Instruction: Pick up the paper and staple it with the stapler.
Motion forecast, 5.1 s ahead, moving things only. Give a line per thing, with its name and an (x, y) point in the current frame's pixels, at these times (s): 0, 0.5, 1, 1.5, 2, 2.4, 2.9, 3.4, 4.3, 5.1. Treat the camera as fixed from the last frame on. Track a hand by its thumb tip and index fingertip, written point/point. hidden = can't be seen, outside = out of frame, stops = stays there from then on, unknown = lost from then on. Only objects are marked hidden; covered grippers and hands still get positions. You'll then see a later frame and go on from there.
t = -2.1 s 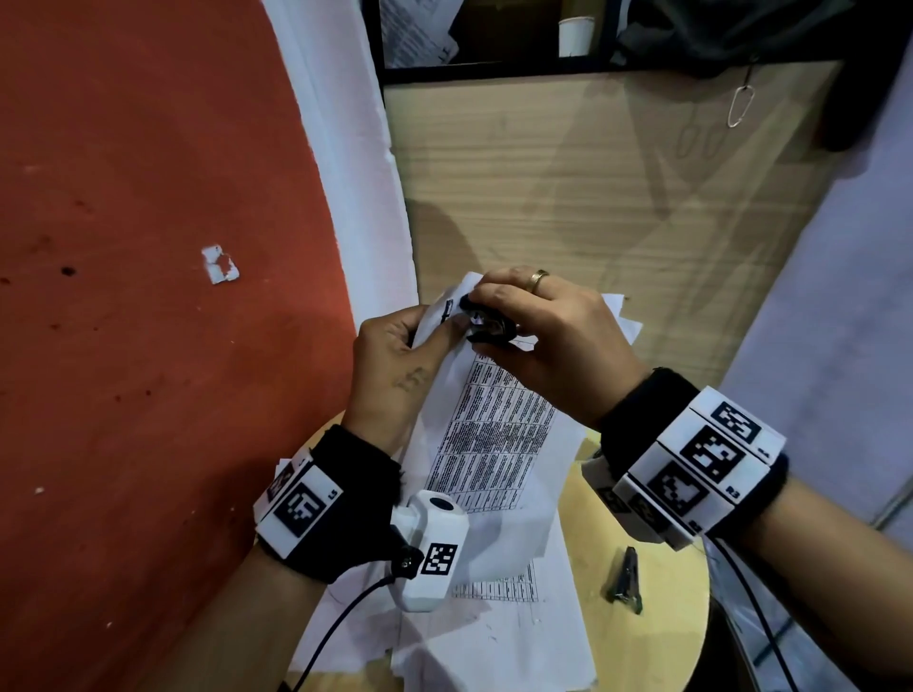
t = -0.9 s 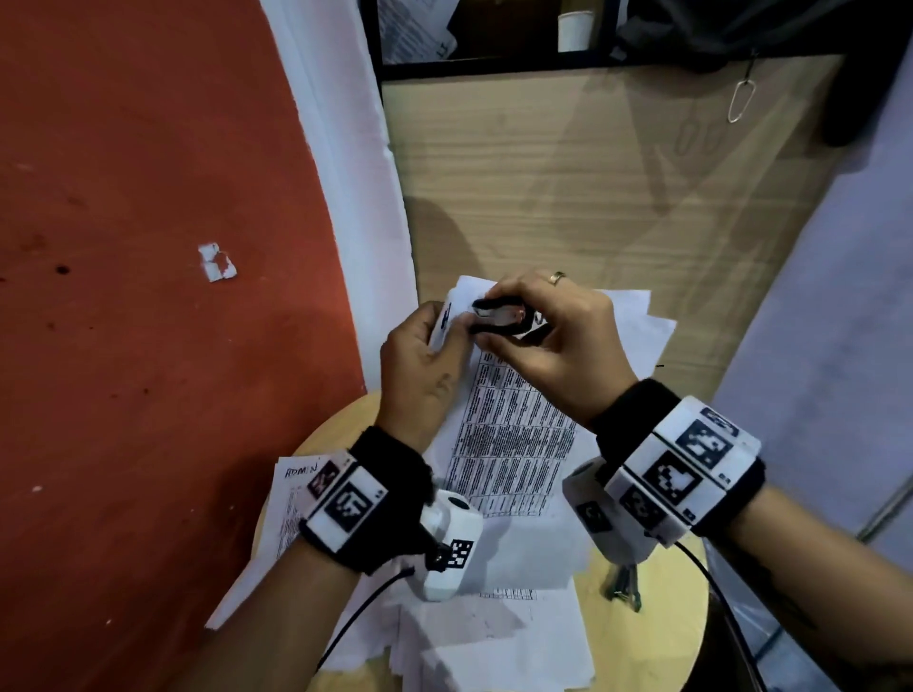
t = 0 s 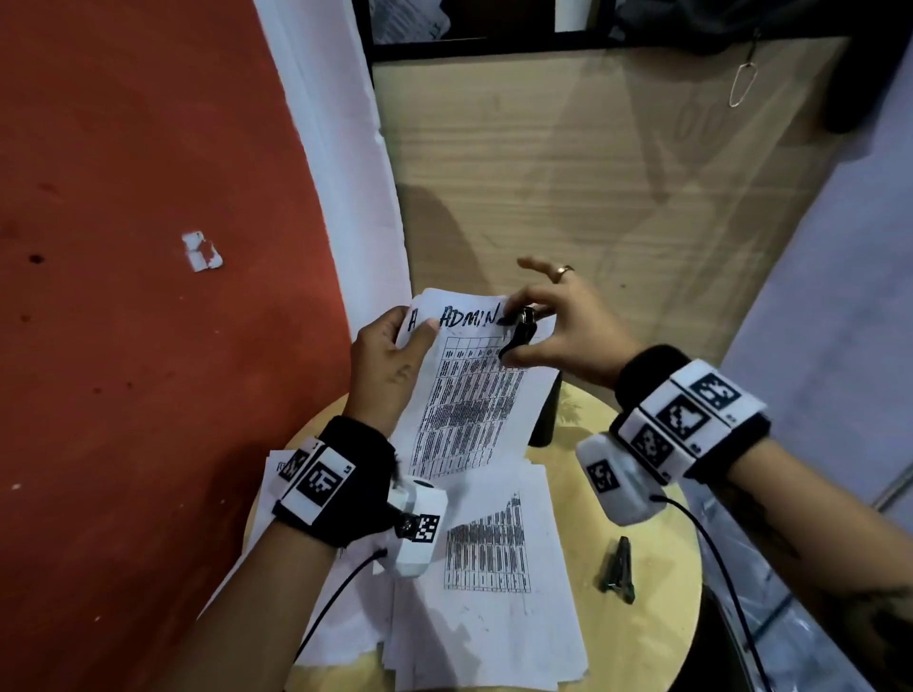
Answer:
small black staple remover: (521, 331) (508, 331) (512, 324) (501, 315) (496, 320) (493, 324) (497, 325) (494, 329) (500, 328) (511, 319)
printed ADMIN paper set: (468, 411) (485, 418) (500, 437) (503, 444) (499, 445) (495, 447) (496, 457) (495, 458) (505, 475) (511, 474)
left hand: (439, 309)/(441, 319) (471, 326)/(447, 291) (469, 309)/(461, 281) (480, 304)/(469, 277) (493, 308)/(473, 288) (488, 311)/(466, 289) (488, 310)/(467, 292) (498, 311)/(469, 296) (473, 330)/(464, 308) (489, 320)/(465, 305)
right hand: (502, 361)/(500, 321) (487, 364)/(487, 319) (490, 348)/(492, 306) (485, 334)/(477, 288) (484, 339)/(479, 296) (482, 343)/(474, 300) (485, 345)/(477, 301) (487, 345)/(475, 306) (484, 342)/(483, 314) (482, 337)/(492, 306)

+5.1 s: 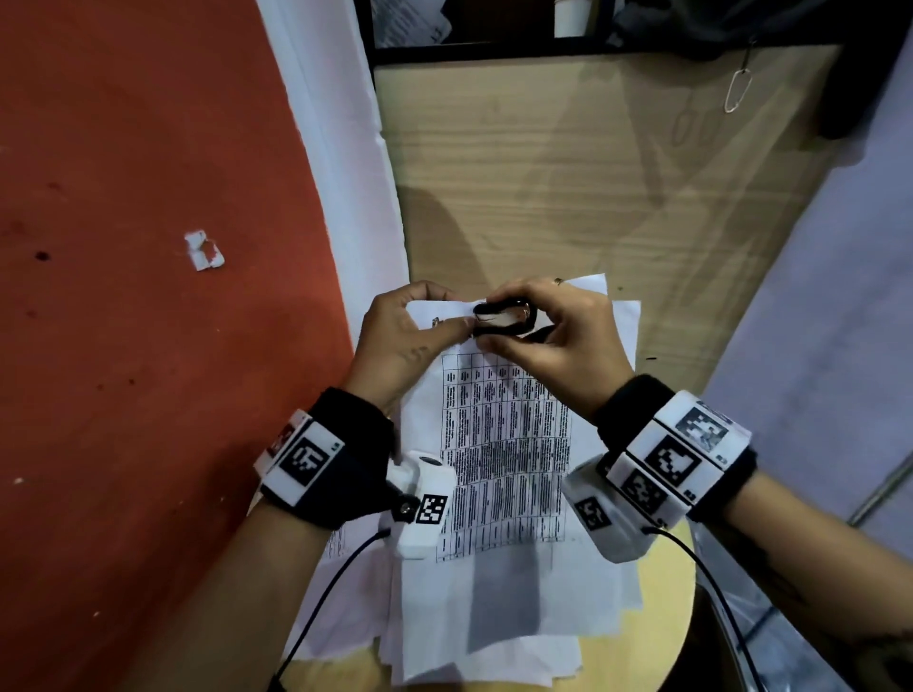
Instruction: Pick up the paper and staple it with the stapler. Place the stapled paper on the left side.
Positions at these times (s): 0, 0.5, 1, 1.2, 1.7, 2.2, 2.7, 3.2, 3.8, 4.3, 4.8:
small black staple remover: (506, 317) (509, 310) (503, 311) (526, 350) (538, 420) (501, 392) (513, 463) (493, 567) stops
printed ADMIN paper set: hidden hidden (476, 434) (477, 461) (429, 418) (435, 397) (347, 471) (316, 534) (313, 570) stops
printed ADMIN paper set: (506, 663) (506, 663) (506, 663) (506, 663) (506, 663) (506, 663) (506, 663) (506, 663) (506, 663) (506, 663) (482, 463)
left hand: (485, 319)/(462, 303) (497, 320)/(483, 302) (487, 318)/(459, 303) (478, 331)/(443, 323) (409, 341)/(399, 335) (368, 327)/(341, 300) (293, 442)/(288, 433) (278, 509)/(261, 500) (428, 503)/(396, 481) (426, 491)/(398, 506) (445, 527)/(423, 512)
right hand: (478, 334)/(488, 305) (479, 327)/(493, 309) (482, 326)/(492, 301) (506, 364)/(516, 343) (519, 440)/(524, 418) (494, 408)/(491, 386) (506, 453)/(511, 452) (480, 570)/(500, 564) stops

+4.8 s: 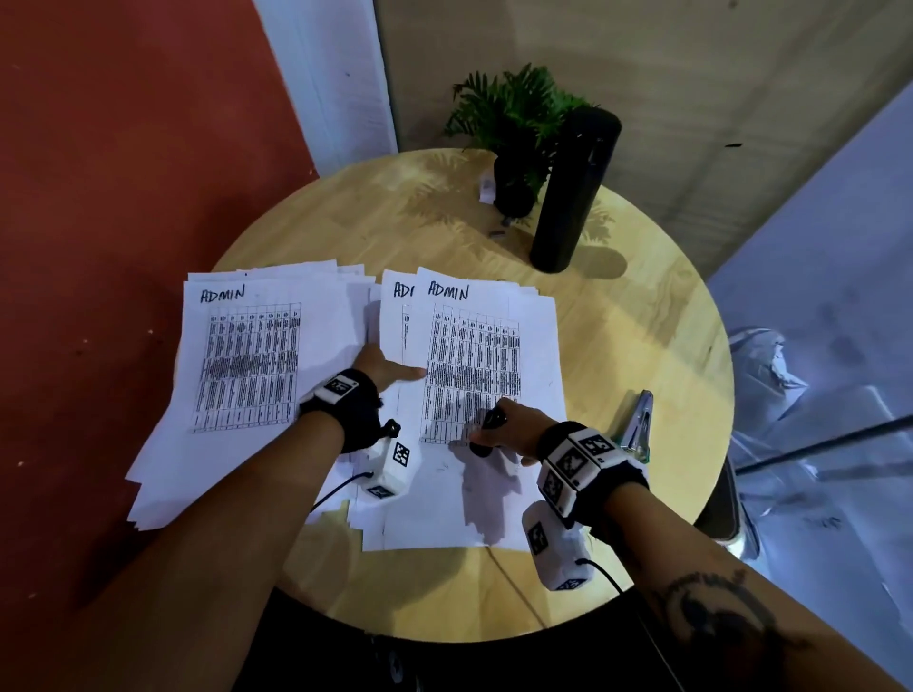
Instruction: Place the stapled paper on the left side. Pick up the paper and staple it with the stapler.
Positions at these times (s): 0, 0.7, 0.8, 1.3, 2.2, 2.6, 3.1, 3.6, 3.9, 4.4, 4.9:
small black staple remover: (488, 429) (638, 190) (621, 177) (601, 147) outside outside hidden hidden hidden hidden outside
printed ADMIN paper set: (468, 395) (472, 291) (475, 285) (494, 283) hidden hidden hidden hidden hidden hidden hidden
left hand: (426, 375)/(400, 353) (408, 289)/(386, 272) (414, 283)/(384, 268) (373, 142)/outside outside/(370, 29) unknown
right hand: (471, 432)/(493, 422) (599, 206)/(620, 179) (575, 210)/(598, 164) (547, 214)/(551, 132) (495, 116)/outside unknown

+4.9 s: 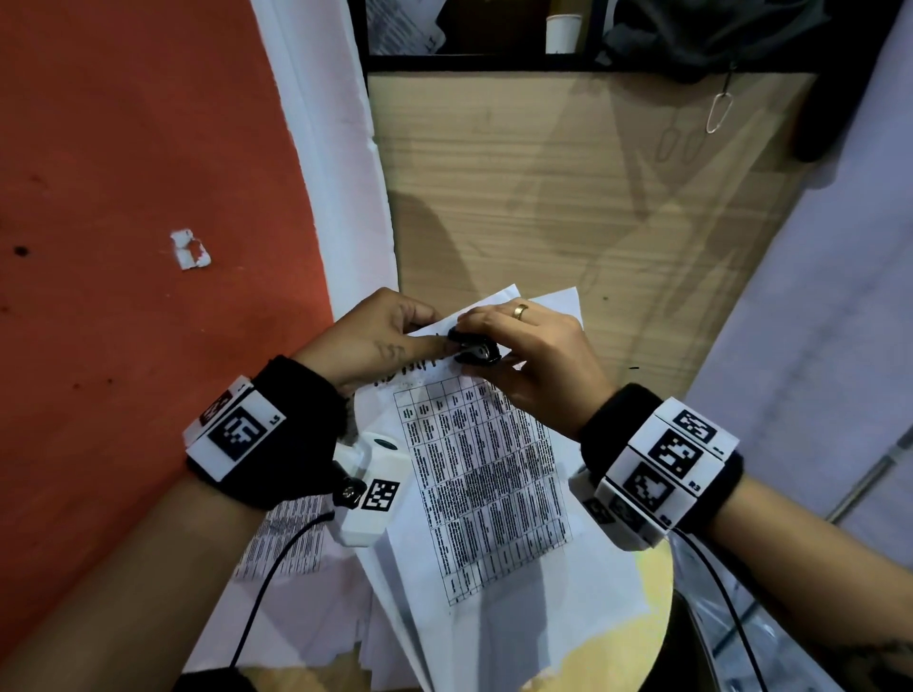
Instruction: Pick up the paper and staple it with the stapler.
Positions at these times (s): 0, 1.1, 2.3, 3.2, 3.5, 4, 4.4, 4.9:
small black staple remover: (475, 348) (494, 341) (487, 350) (485, 335) (518, 356) (515, 356) (493, 338) (519, 317)
printed ADMIN paper set: (482, 482) (481, 456) (483, 481) (450, 454) (427, 446) (402, 434) (406, 431) (414, 428)
left hand: (469, 346)/(469, 349) (453, 337)/(462, 345) (454, 339)/(463, 345) (450, 345)/(427, 365) (412, 343)/(397, 361) (395, 347)/(397, 351) (395, 338)/(396, 340) (417, 334)/(400, 339)
right hand: (461, 361)/(459, 331) (453, 348)/(466, 337) (461, 356)/(464, 342) (449, 347)/(448, 353) (484, 371)/(494, 383) (512, 373)/(516, 381) (463, 348)/(469, 342) (480, 302)/(502, 310)

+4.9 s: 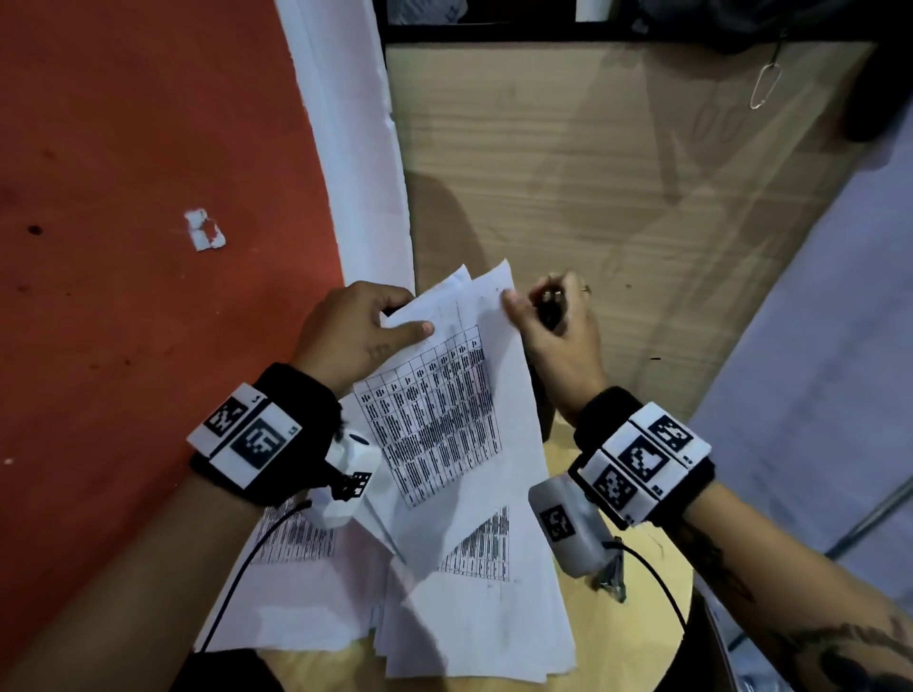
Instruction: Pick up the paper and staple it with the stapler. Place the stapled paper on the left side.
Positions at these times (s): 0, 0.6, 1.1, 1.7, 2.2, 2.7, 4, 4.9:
small black staple remover: (551, 307) (484, 326) (489, 328) (491, 330) (488, 326) (503, 321) (524, 520) (500, 550)
printed ADMIN paper set: (435, 421) (455, 459) (475, 490) (483, 496) (480, 509) (468, 475) (307, 527) (291, 521)
left hand: (440, 323)/(422, 327) (470, 318)/(454, 321) (477, 329)/(458, 340) (475, 333)/(476, 332) (466, 340)/(466, 351) (466, 333)/(466, 328) (318, 433)/(322, 432) (439, 483)/(414, 465)
right hand: (509, 291)/(532, 298) (453, 355)/(454, 288) (460, 350)/(461, 296) (459, 352)/(466, 303) (454, 354)/(462, 311) (464, 343)/(477, 308) (504, 540)/(518, 525) (483, 573)/(501, 553)

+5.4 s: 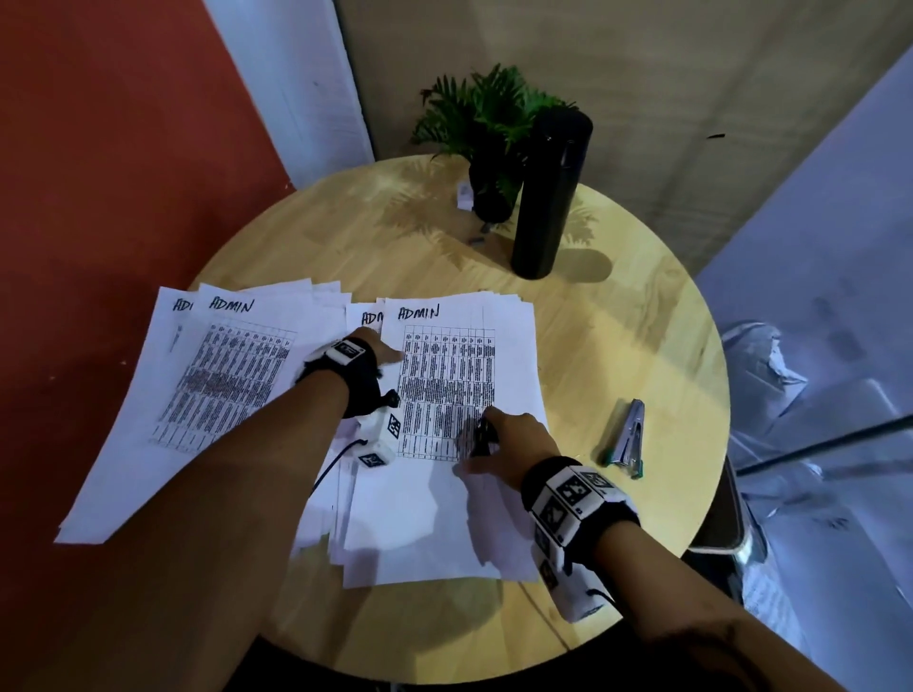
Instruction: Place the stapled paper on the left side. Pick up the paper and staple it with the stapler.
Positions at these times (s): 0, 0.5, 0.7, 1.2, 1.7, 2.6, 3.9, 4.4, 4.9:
small black staple remover: (484, 435) (509, 312) (479, 250) (480, 125) outside hidden hidden hidden hidden
printed ADMIN paper set: (445, 421) (444, 378) (447, 352) (415, 293) (395, 357) hidden hidden hidden hidden
left hand: (402, 348)/(374, 334) (393, 330)/(384, 308) (399, 313)/(392, 283) (284, 192)/(192, 182) outside/(236, 31) unknown
right hand: (457, 468)/(481, 434) (483, 350)/(497, 311) (462, 300)/(464, 247) (427, 231)/(465, 158) (413, 161)/(476, 4) unknown

